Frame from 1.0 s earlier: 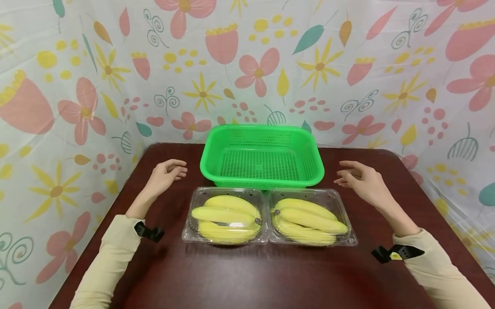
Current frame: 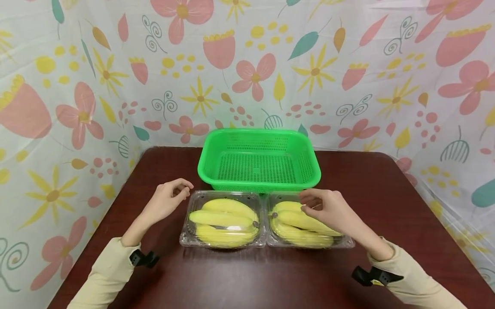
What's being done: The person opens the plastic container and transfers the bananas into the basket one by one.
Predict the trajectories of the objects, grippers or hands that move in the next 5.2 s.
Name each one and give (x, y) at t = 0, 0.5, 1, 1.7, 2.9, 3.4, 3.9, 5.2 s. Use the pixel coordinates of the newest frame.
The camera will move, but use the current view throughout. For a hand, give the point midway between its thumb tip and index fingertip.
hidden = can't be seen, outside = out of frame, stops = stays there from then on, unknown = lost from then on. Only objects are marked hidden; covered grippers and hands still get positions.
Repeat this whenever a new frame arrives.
left hand: (199, 189) (198, 202) (198, 223) (196, 241) (193, 245) stops
right hand: (307, 203) (292, 222) (281, 231) (273, 240) (273, 241) (274, 242) (271, 244) (269, 237)

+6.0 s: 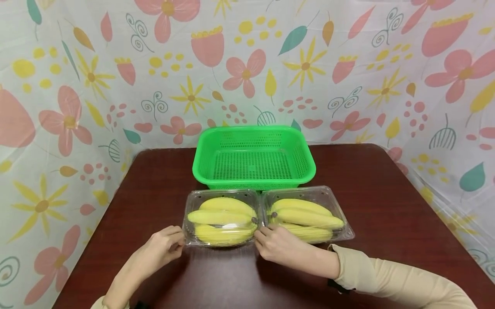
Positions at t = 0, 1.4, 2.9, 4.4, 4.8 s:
left hand: (188, 247) (183, 244) (184, 205) (188, 175) (189, 168)
right hand: (270, 237) (266, 238) (265, 205) (264, 172) (264, 168)

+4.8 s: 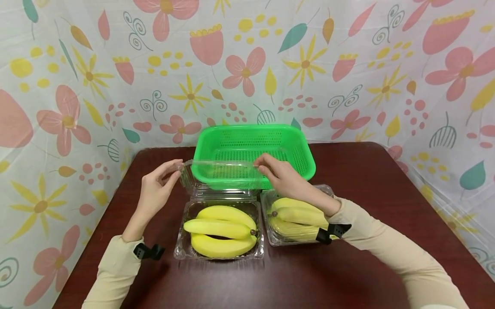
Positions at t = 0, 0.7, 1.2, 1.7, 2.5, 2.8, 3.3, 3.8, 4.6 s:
left hand: (189, 168) (191, 161) (191, 160) (191, 162) (177, 170) (188, 188) (207, 205) (213, 210) (218, 225)
right hand: (264, 167) (264, 163) (263, 163) (265, 162) (288, 161) (300, 159) (316, 157) stops

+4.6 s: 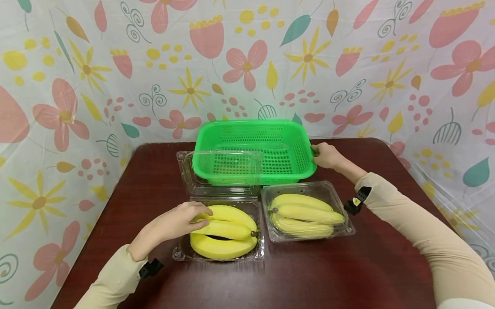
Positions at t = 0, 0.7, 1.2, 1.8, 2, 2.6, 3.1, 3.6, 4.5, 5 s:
yellow banana: (220, 228) (221, 229) (221, 229) (216, 217) (211, 210) (186, 190) (170, 162) (163, 150) (198, 142) (205, 156)
left hand: (219, 222) (220, 229) (215, 232) (212, 217) (207, 213) (186, 195) (167, 175) (166, 161) (195, 151) (204, 152)

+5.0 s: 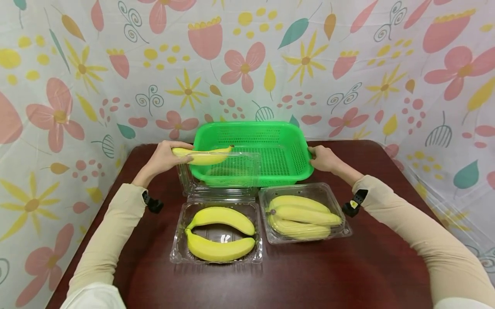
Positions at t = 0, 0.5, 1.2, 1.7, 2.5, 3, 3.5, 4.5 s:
yellow banana: (203, 157) (209, 164) (210, 169) (230, 172) stops
left hand: (202, 153) (210, 156) (214, 161) (197, 152) (175, 157) (209, 190) (221, 233) (214, 250)

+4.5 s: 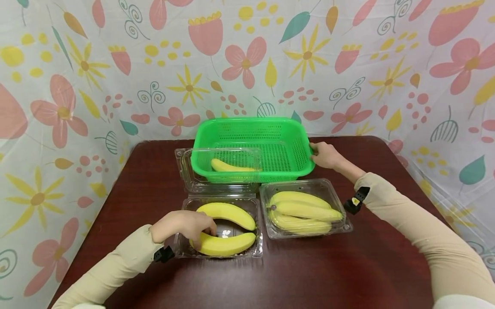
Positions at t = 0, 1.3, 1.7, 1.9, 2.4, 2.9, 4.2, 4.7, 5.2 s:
yellow banana: (222, 246) (224, 237) (224, 228) (220, 222) (215, 207) (214, 197) (176, 162) (171, 159) (165, 152)
left hand: (215, 245) (214, 236) (214, 231) (209, 226) (206, 218) (205, 210) (175, 184) (172, 181) (166, 172)

